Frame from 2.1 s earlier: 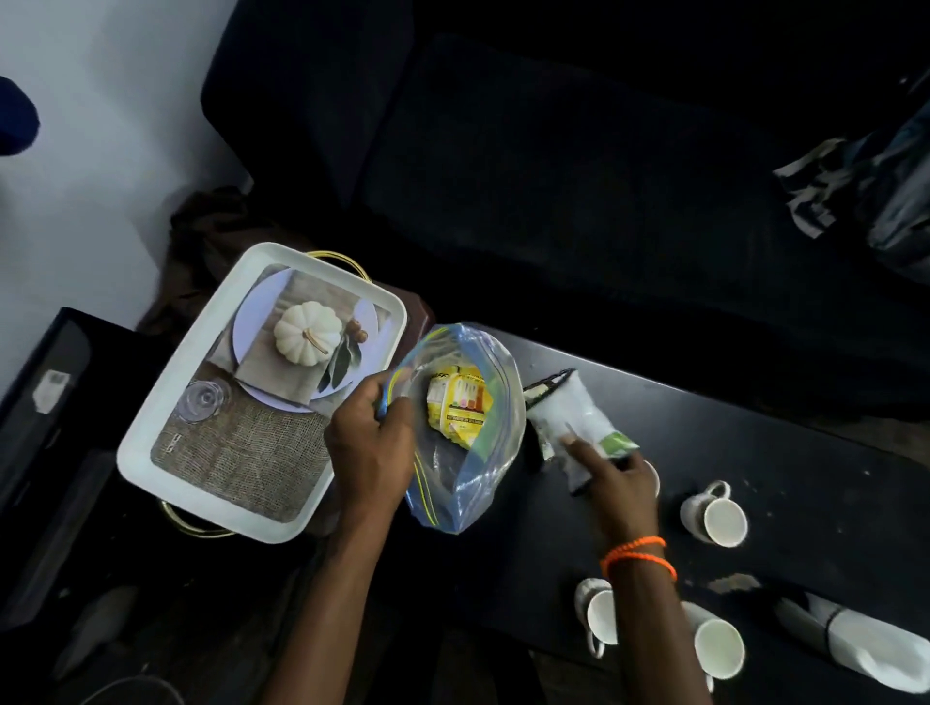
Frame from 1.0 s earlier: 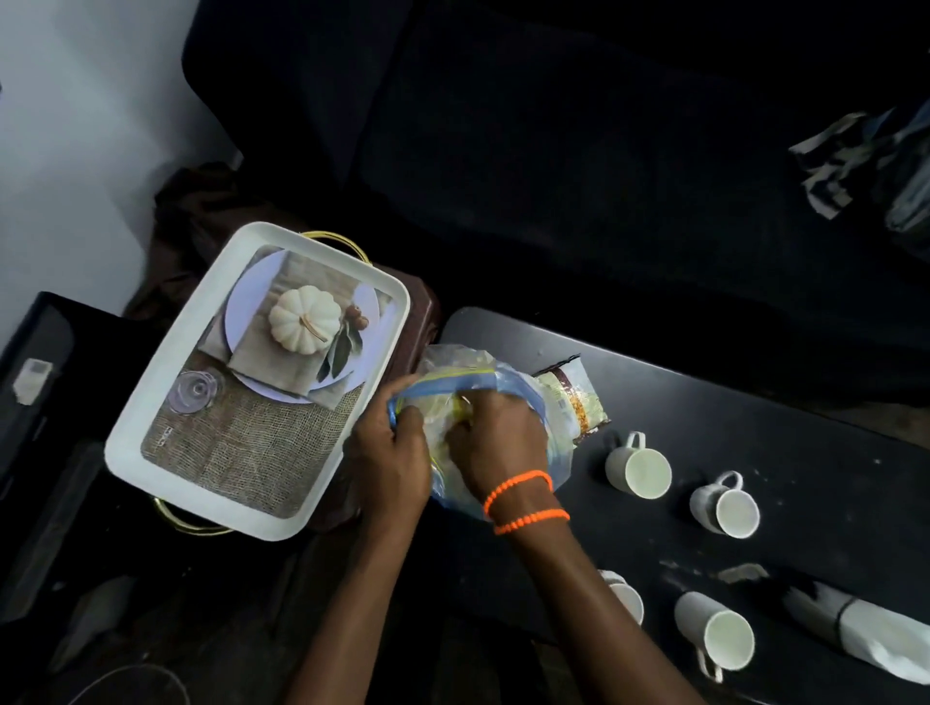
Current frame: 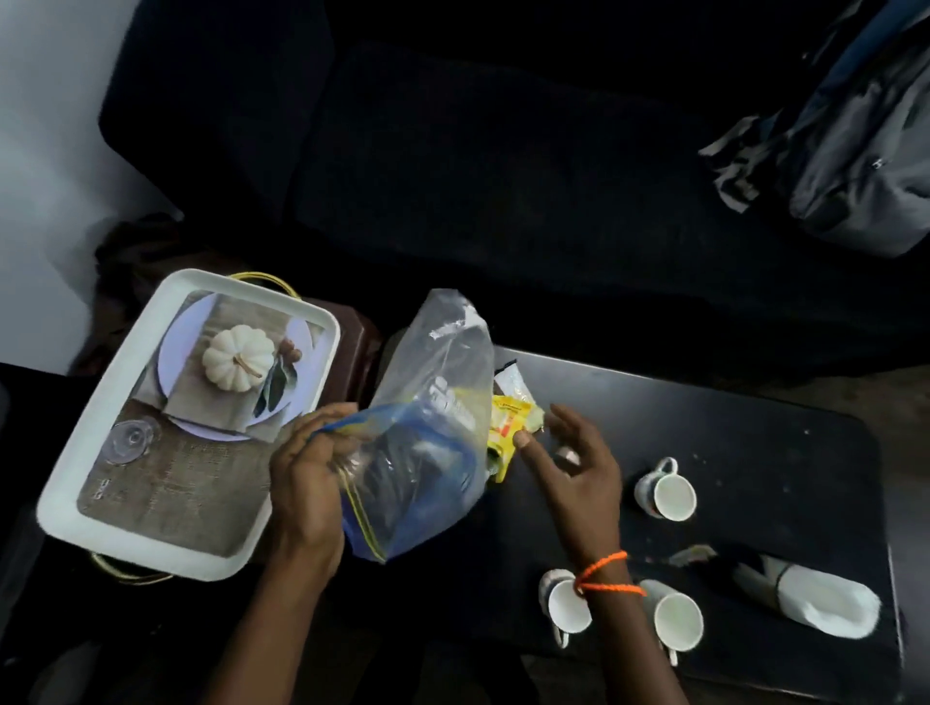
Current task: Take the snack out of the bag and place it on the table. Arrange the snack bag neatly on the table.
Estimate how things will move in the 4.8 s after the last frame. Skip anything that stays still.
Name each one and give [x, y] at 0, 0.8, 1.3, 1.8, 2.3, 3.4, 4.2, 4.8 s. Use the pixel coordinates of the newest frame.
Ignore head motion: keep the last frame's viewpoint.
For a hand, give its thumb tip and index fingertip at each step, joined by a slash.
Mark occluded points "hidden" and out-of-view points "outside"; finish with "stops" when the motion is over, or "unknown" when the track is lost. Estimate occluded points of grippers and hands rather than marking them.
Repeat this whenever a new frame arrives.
clear zip bag with blue seal: [418, 436] [883, 590] outside outside hidden hidden hidden hidden
yellow Zoff soya chunks packet: [504, 429] [504, 429] [504, 429] [504, 429] [504, 429] [507, 416] [620, 406] [642, 387]
left hand: [347, 445]/[362, 419] [842, 546]/[882, 530] outside outside [796, 537]/[813, 538] [510, 439]/[497, 423] [571, 402]/[609, 395] [597, 397]/[622, 390]
right hand: [515, 441]/[552, 405] outside outside outside outside [511, 446]/[510, 426] [667, 430]/[645, 406] [638, 388]/[663, 374]

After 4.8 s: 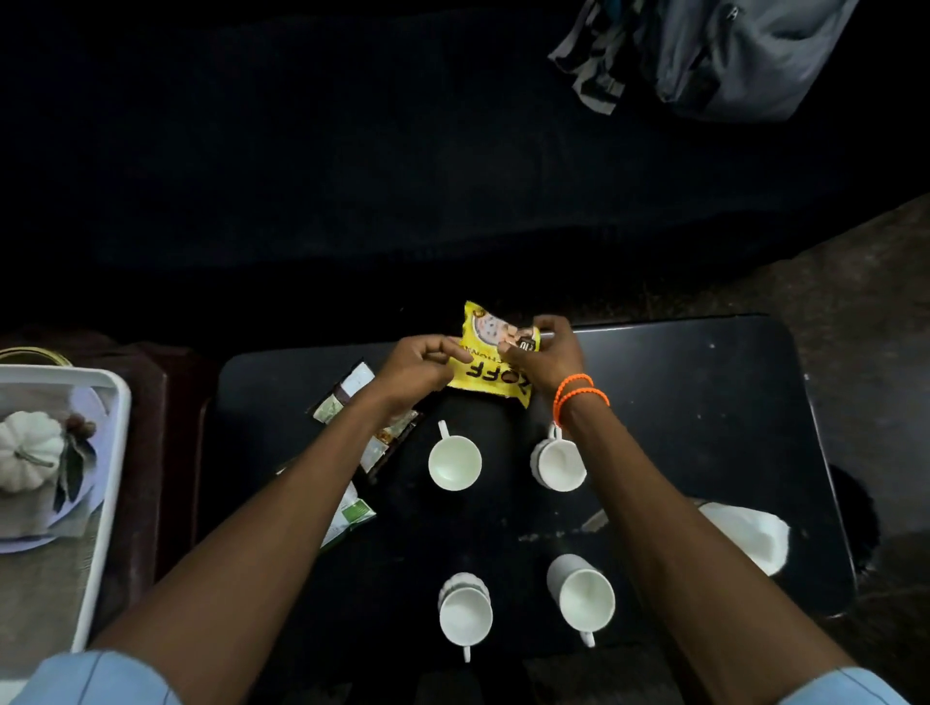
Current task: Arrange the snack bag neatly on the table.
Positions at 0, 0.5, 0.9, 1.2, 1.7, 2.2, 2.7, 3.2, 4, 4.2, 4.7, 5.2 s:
yellow Zoff soya chunks packet: [494, 356] [492, 359] [489, 377] stops
brown mixture snack packet: [360, 411] [360, 411] [360, 411] [360, 411] [376, 416] [376, 398] [532, 326] [591, 375] [600, 374] [586, 368] [592, 375] [592, 375]
green and white snack packet: [344, 513] [344, 513] [344, 513] [344, 513] [344, 513] [344, 513] [344, 513] [344, 513] [344, 513] [344, 513] [311, 503] [316, 407]
left hand: [449, 380]/[469, 367] [460, 404]/[483, 347] [476, 382]/[474, 345] [473, 384]/[470, 340] [339, 385]/[331, 380] [328, 365]/[323, 352] [526, 340]/[508, 319] [563, 379]/[560, 351] [563, 376]/[573, 330] [457, 366]/[466, 340] [266, 478]/[287, 498] [268, 359]/[310, 400]
right hand: [501, 354]/[532, 329] [499, 400]/[497, 349] [496, 394]/[502, 346] [487, 404]/[501, 348] [404, 385]/[414, 366] [364, 409]/[375, 387] [572, 335]/[575, 321] [593, 394]/[627, 352] [606, 402]/[625, 338] [564, 389]/[586, 332] [318, 517]/[341, 466] [369, 413]/[353, 386]

